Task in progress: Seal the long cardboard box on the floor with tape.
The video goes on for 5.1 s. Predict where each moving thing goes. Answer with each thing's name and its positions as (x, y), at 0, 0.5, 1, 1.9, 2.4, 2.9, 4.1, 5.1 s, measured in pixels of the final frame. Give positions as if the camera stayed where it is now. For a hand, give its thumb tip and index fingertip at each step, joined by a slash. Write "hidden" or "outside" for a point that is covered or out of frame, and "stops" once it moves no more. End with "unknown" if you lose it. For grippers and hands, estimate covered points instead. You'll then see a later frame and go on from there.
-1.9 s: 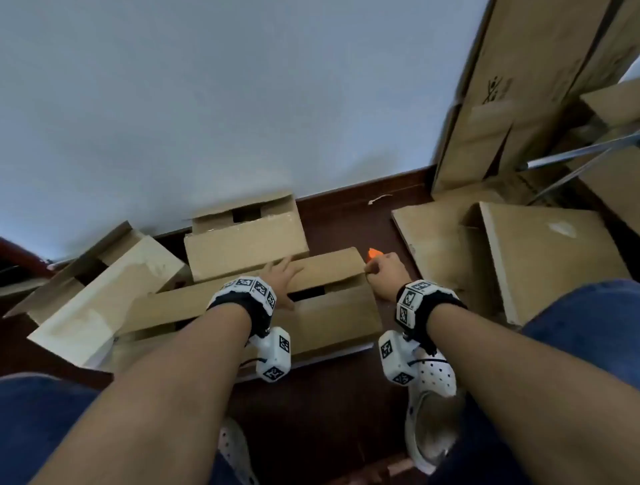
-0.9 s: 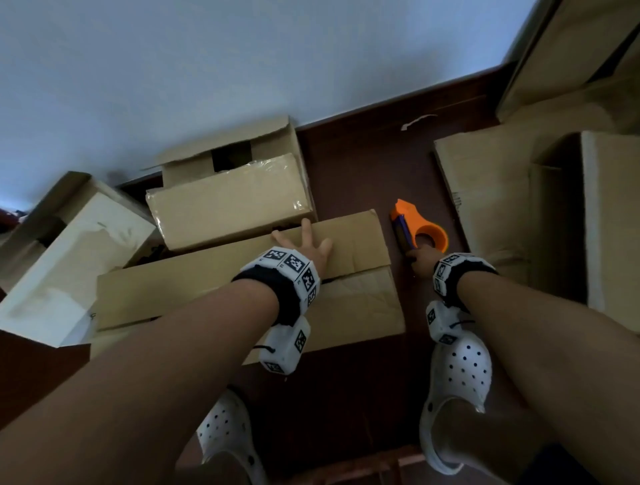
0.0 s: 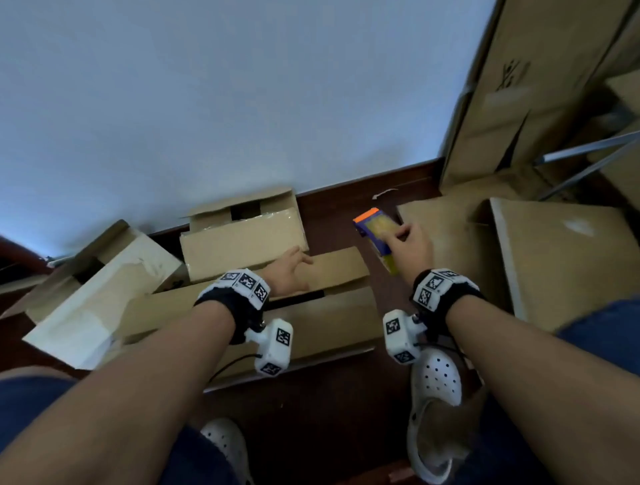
orange and blue tape dispenser: (379, 235) (262, 239) (239, 259) (244, 289) (247, 281) (246, 293) (285, 270) (272, 265)
long brown cardboard box: (243, 315) (243, 315) (243, 315) (243, 315) (258, 318) (263, 316) (322, 300) (321, 299)
left hand: (310, 287)/(312, 262) (239, 234)/(257, 257) (231, 290)/(233, 265) (193, 258)/(199, 248) (157, 357)/(150, 315) (164, 371)/(160, 324) (226, 368)/(228, 309) (227, 373)/(228, 309)
right hand: (385, 233)/(398, 237) (274, 252)/(282, 231) (234, 277)/(244, 266) (230, 294)/(257, 289) (245, 306)/(260, 293) (241, 313)/(257, 300) (280, 291)/(294, 281) (272, 282)/(282, 262)

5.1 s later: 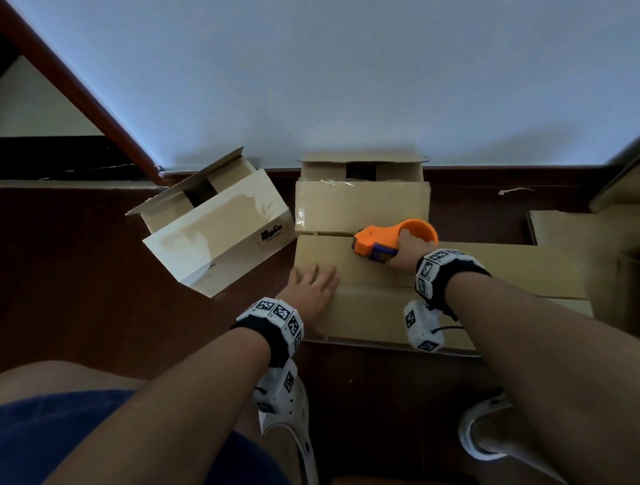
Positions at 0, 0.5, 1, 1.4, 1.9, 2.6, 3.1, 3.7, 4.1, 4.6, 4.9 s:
orange and blue tape dispenser: (393, 241) (394, 247) (395, 248) (393, 246) (367, 274) (364, 274) (359, 268) (343, 275) (339, 276) (334, 276) (333, 277)
left hand: (324, 338)/(335, 273) (320, 339)/(343, 280) (320, 337)/(343, 286) (321, 336)/(344, 285) (323, 335)/(344, 285) (296, 292)/(304, 263) (298, 286)/(299, 270) (295, 287)/(299, 276) (289, 257)/(294, 266) (301, 270)/(304, 274) (299, 269)/(302, 273)
right hand: (390, 259)/(402, 241) (392, 268)/(403, 249) (391, 265)/(403, 245) (394, 265)/(401, 252) (353, 267)/(385, 282) (352, 272)/(382, 286) (345, 261)/(379, 277) (323, 265)/(360, 277) (317, 268)/(353, 279) (312, 268)/(352, 279) (311, 271)/(352, 281)

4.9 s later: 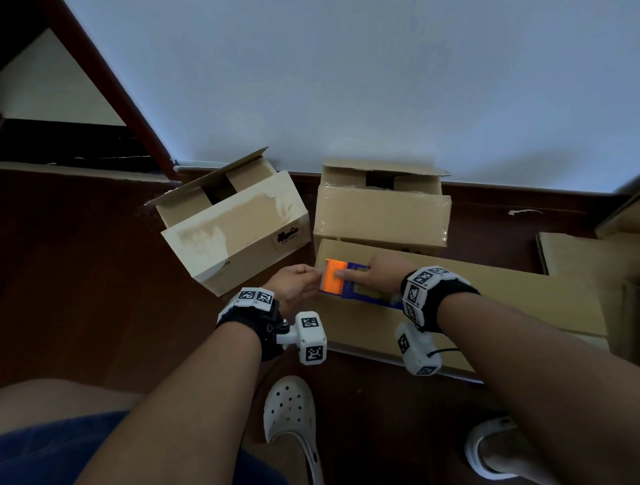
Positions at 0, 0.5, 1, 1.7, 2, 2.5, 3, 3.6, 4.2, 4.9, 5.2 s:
orange and blue tape dispenser: (358, 282) (354, 284) (363, 286) (398, 295) (391, 292) (385, 291) (399, 292) (392, 291) (386, 288) (376, 286) (382, 287)
left hand: (322, 272)/(324, 277) (317, 278)/(322, 280) (323, 279)/(323, 282) (321, 277)/(323, 279) (324, 273)/(323, 278) (308, 272)/(308, 276) (288, 265)/(288, 268) (284, 271)/(283, 274) (282, 271)/(280, 275) (273, 270)/(271, 276) (278, 274)/(275, 279)
right hand: (336, 274)/(376, 288) (333, 267)/(371, 284) (345, 277)/(388, 291) (377, 282)/(420, 296) (373, 282)/(413, 294) (366, 281)/(410, 294) (381, 280)/(424, 292) (374, 278)/(418, 290) (367, 276)/(408, 289) (355, 274)/(396, 288) (363, 274)/(404, 285)

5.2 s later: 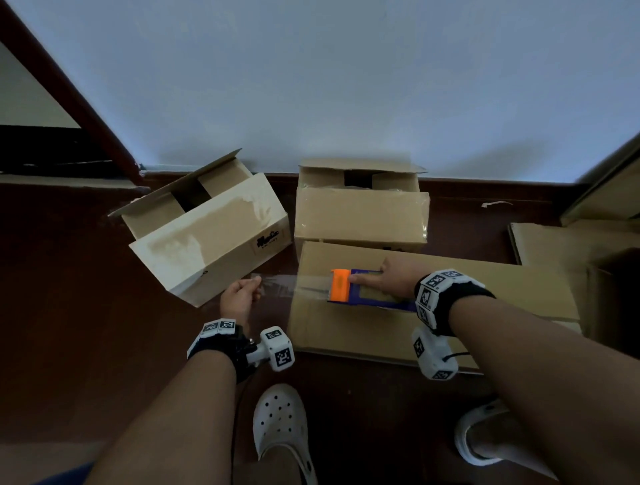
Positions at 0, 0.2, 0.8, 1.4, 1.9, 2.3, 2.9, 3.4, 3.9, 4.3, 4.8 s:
orange and blue tape dispenser: (368, 289) (366, 290) (364, 290) (376, 293) (383, 293) (382, 293) (382, 294) (382, 294) (380, 294) (382, 297) (408, 296)
left hand: (260, 281)/(257, 287) (261, 281)/(258, 288) (252, 270)/(251, 278) (270, 284)/(267, 289) (280, 288)/(278, 292) (291, 286)/(289, 295) (300, 270)/(288, 252) (319, 322)/(323, 261) stops
right hand: (348, 277)/(390, 285) (347, 278)/(389, 286) (344, 279)/(387, 288) (359, 281)/(399, 291) (367, 281)/(401, 293) (366, 280)/(403, 293) (367, 280)/(398, 299) (366, 283)/(403, 297) (364, 282)/(401, 296) (363, 286)/(403, 297) (392, 286)/(429, 296)

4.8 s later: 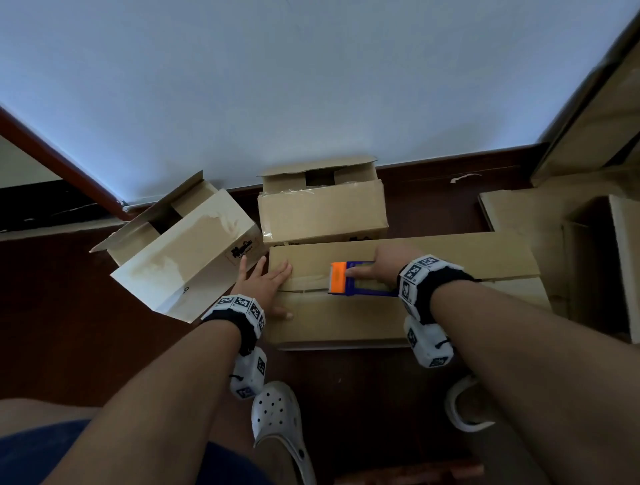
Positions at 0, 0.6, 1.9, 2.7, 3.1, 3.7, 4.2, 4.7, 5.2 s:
orange and blue tape dispenser: (362, 279) (404, 283) (409, 281) (415, 280) (413, 281) (364, 282) (364, 291) stops
long brown cardboard box: (404, 290) (409, 289) (417, 291) (419, 292) (414, 293) (366, 300) (363, 301) (371, 296) (374, 297)
left hand: (294, 314)/(291, 262) (296, 315)/(291, 262) (305, 318)/(319, 263) (331, 349)/(328, 271) (326, 347)/(325, 270) (276, 344)/(284, 271) stops
right hand: (345, 272)/(382, 276) (387, 276)/(426, 280) (392, 272)/(431, 278) (396, 272)/(436, 277) (394, 272)/(437, 277) (345, 275)/(387, 279) (347, 285)/(386, 289) (350, 280)/(391, 285) (350, 280)/(386, 285)

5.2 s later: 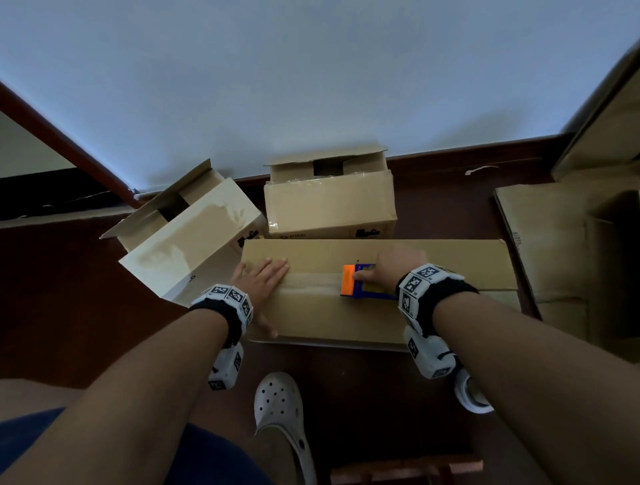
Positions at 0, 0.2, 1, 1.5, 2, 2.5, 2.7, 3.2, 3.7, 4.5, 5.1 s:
orange and blue tape dispenser: (368, 281) (367, 283) (365, 282) (365, 284) (365, 281) (364, 283) (347, 283) (312, 284) (311, 281) (372, 279) (385, 282)
long brown cardboard box: (378, 291) (378, 291) (376, 291) (378, 292) (375, 292) (373, 293) (354, 292) (318, 290) stops
left hand: (275, 336)/(286, 263) (275, 337)/(285, 264) (273, 277)/(264, 248) (285, 292)/(285, 290) (327, 317)/(330, 277) (336, 342)/(332, 270) (316, 339)/(315, 268) (282, 336)/(282, 266) (291, 337)/(287, 265) stops
right hand: (353, 273)/(391, 279) (354, 274)/(390, 283) (351, 274)/(388, 282) (351, 275)/(387, 283) (352, 273)/(387, 281) (352, 275)/(387, 283) (333, 276)/(368, 283) (299, 278)/(330, 280) (300, 276)/(329, 277) (358, 272)/(395, 273) (373, 275)/(404, 279)

